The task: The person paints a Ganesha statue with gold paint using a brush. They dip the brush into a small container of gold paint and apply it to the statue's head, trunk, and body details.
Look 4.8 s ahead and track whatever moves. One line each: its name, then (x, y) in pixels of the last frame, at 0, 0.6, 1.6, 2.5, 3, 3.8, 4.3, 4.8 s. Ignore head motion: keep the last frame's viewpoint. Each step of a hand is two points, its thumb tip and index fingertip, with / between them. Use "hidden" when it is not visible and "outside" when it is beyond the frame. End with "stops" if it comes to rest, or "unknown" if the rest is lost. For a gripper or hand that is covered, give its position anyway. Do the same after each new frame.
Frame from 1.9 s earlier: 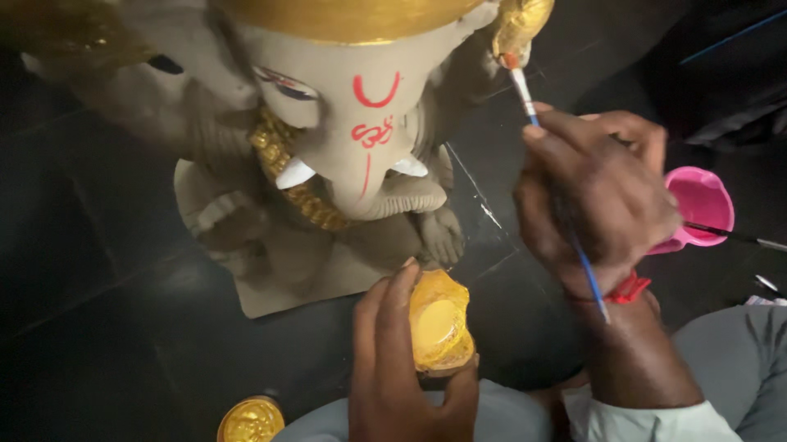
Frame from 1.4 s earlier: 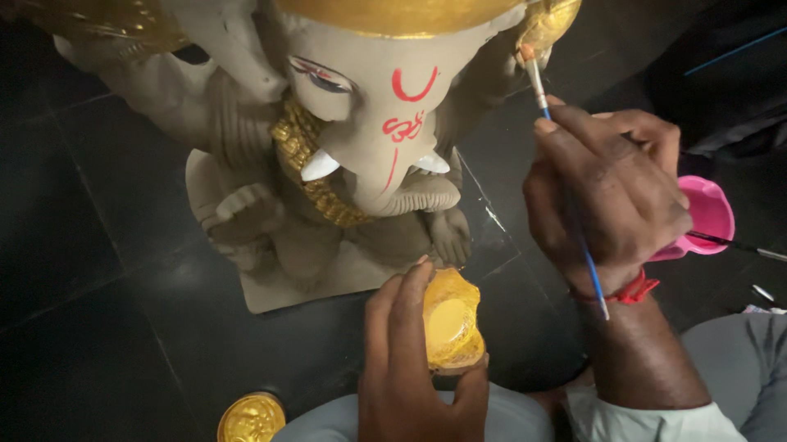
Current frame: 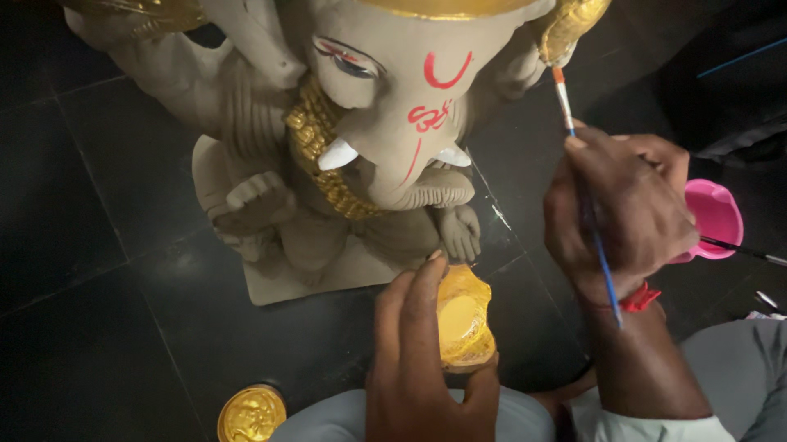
blue-handled paintbrush: (588, 196) (586, 186) (582, 182) (594, 182) (579, 183) (581, 183) (577, 185) (586, 187)
right hand: (573, 159)/(572, 142) (570, 134)/(571, 129) (574, 144)/(569, 129) (582, 142)/(582, 130) (569, 139)/(567, 133) (572, 141)/(571, 129) (568, 148)/(563, 135) (576, 133)/(572, 127)

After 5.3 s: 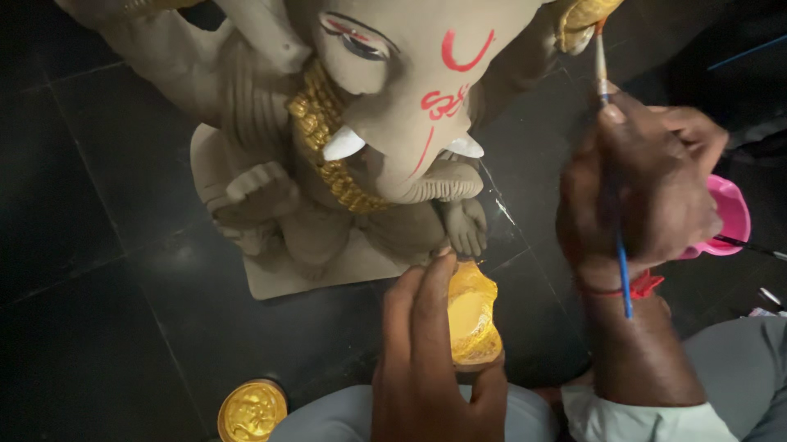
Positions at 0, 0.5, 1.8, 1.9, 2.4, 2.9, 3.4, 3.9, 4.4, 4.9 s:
blue-handled paintbrush: (614, 174) (590, 180) (596, 180) (594, 179) (587, 178) (594, 180) (610, 178) (614, 172) (602, 183) (699, 262)
right hand: (596, 118)/(603, 118) (576, 139)/(580, 126) (581, 134)/(582, 128) (582, 137)/(581, 127) (580, 140)/(573, 129) (584, 130)/(577, 120) (588, 117)/(593, 112) (604, 131)/(598, 122) (584, 137)/(581, 135) (654, 219)/(666, 195)

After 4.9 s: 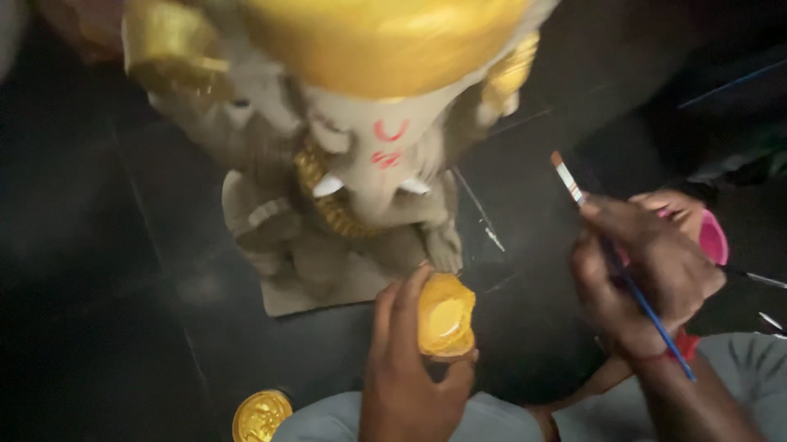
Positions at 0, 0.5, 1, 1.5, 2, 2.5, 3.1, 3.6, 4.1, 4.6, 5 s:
blue-handled paintbrush: (622, 266) (731, 333) (728, 311) (634, 273) (634, 247) (651, 268) (682, 393) (701, 381) (307, 231) (265, 125) (283, 108)
small broken cup of gold paint: (445, 317) (488, 326) (486, 309) (487, 338) (493, 348) (501, 338) (497, 352) (467, 356) (407, 332) (393, 329) (396, 327)
left hand: (468, 348)/(422, 265) (511, 361)/(462, 279) (518, 349)/(459, 264) (517, 381)/(464, 287) (526, 391)/(474, 296) (532, 378)/(489, 290) (520, 381)/(487, 304) (487, 377)/(449, 304) (428, 357)/(367, 288) (419, 361)/(360, 272) (421, 354)/(361, 271)
right hand: (588, 234)/(592, 214) (687, 312)/(680, 299) (691, 300)/(674, 288) (626, 267)/(597, 264) (616, 235)/(594, 240) (641, 249)/(626, 249) (586, 382)/(573, 356) (605, 356)/(591, 337) (228, 209)/(259, 179) (229, 121)/(229, 102) (239, 96)/(241, 90)

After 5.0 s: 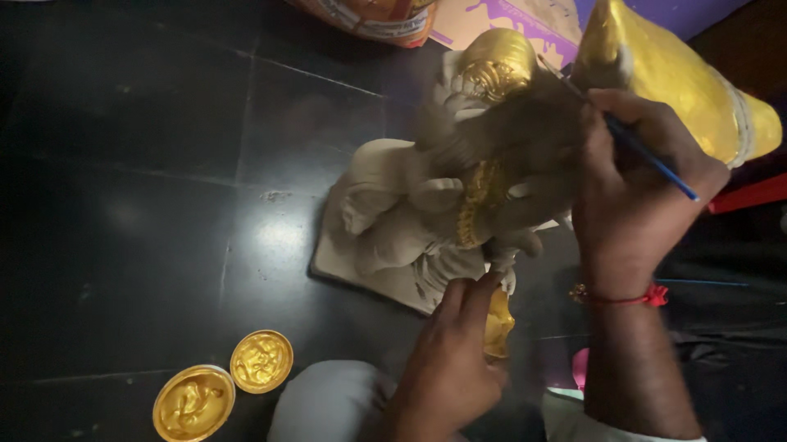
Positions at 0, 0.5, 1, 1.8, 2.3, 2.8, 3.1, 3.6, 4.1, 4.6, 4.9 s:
blue-handled paintbrush: (620, 131) (628, 135) (629, 154) (629, 186) (582, 199) (566, 190) (558, 195) (559, 200) (553, 202) (618, 156) (631, 164)
left hand: (501, 356)/(496, 265) (502, 355)/(495, 267) (502, 354)/(494, 267) (497, 353)/(493, 266) (488, 348)/(480, 266) (496, 355)/(482, 262) (502, 355)/(482, 263) (501, 358)/(482, 264) (495, 354)/(477, 260) (493, 360)/(480, 269) (492, 368)/(478, 272)
right hand: (591, 108)/(595, 106) (594, 118)/(599, 109) (601, 127)/(602, 121) (602, 148)/(610, 158) (571, 171)/(577, 163) (557, 169)/(562, 158) (548, 172)/(553, 167) (545, 182)/(551, 170) (544, 181)/(547, 174) (594, 130)/(608, 114) (602, 134)/(606, 119)

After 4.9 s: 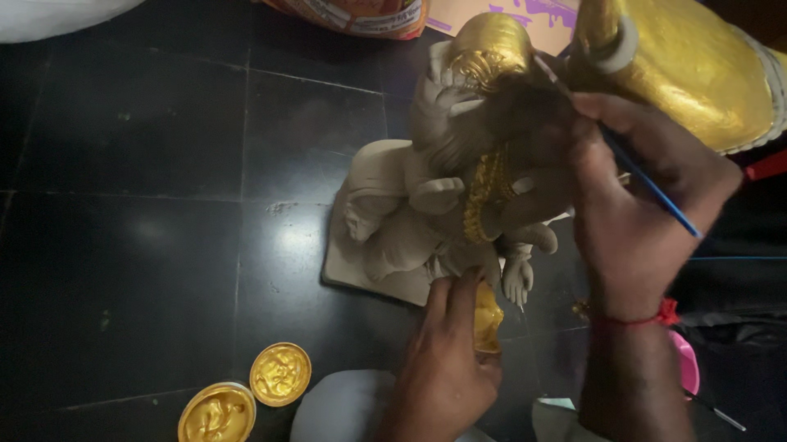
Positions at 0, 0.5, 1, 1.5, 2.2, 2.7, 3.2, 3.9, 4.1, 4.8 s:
blue-handled paintbrush: (615, 144) (604, 175) (545, 195) (542, 187) (521, 187) (529, 173) (492, 165) (494, 166) (512, 185) (511, 167)
small broken cup of gold paint: (487, 317) (486, 319) (487, 318) (476, 311) (472, 305) stops
left hand: (495, 362)/(474, 265) (492, 353)/(475, 263) (496, 352)/(469, 265) (487, 349)/(453, 259) (482, 348)/(453, 259) (483, 351)/(450, 256) (480, 342)/(450, 259) (482, 347)/(447, 250) (483, 347)/(449, 249) (478, 347)/(447, 261)
right hand: (581, 115)/(585, 98) (574, 143)/(579, 126) (535, 181)/(537, 160) (527, 171)/(533, 154) (519, 167)/(513, 157) (520, 161)/(516, 141) (484, 165)/(477, 146) (483, 162)/(478, 141) (498, 175)/(491, 155) (509, 159)/(497, 144)

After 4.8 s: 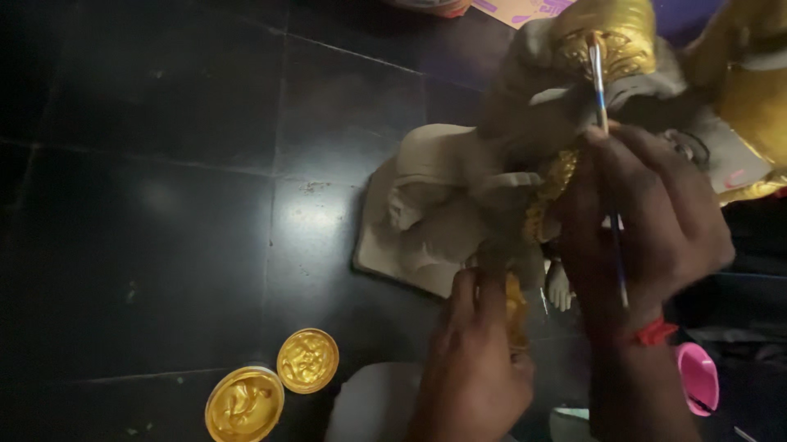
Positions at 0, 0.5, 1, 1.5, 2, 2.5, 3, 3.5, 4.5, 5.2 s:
blue-handled paintbrush: (610, 172) (706, 422) outside outside outside (594, 362) (569, 315) (589, 291) (580, 282) (655, 314)
small broken cup of gold paint: (515, 313) (509, 328) outside outside outside outside (469, 410) (473, 413) (476, 415) (470, 406)
clay Ganesha statue with gold turban: (566, 157) (566, 157) (566, 157) (566, 157) (566, 157) (566, 157) (533, 207) (530, 207) (539, 210) (566, 223)
left hand: (516, 356)/(493, 262) (518, 365)/(504, 268) outside/(517, 403) outside outside outside/(491, 390) outside/(458, 361) outside/(467, 360) outside/(476, 361) outside/(466, 358)
right hand: (605, 163)/(601, 144) (703, 412)/(721, 400) outside outside outside (539, 355)/(609, 334) (524, 307)/(586, 294) (550, 287)/(600, 267) (546, 274)/(588, 252) (632, 305)/(660, 281)

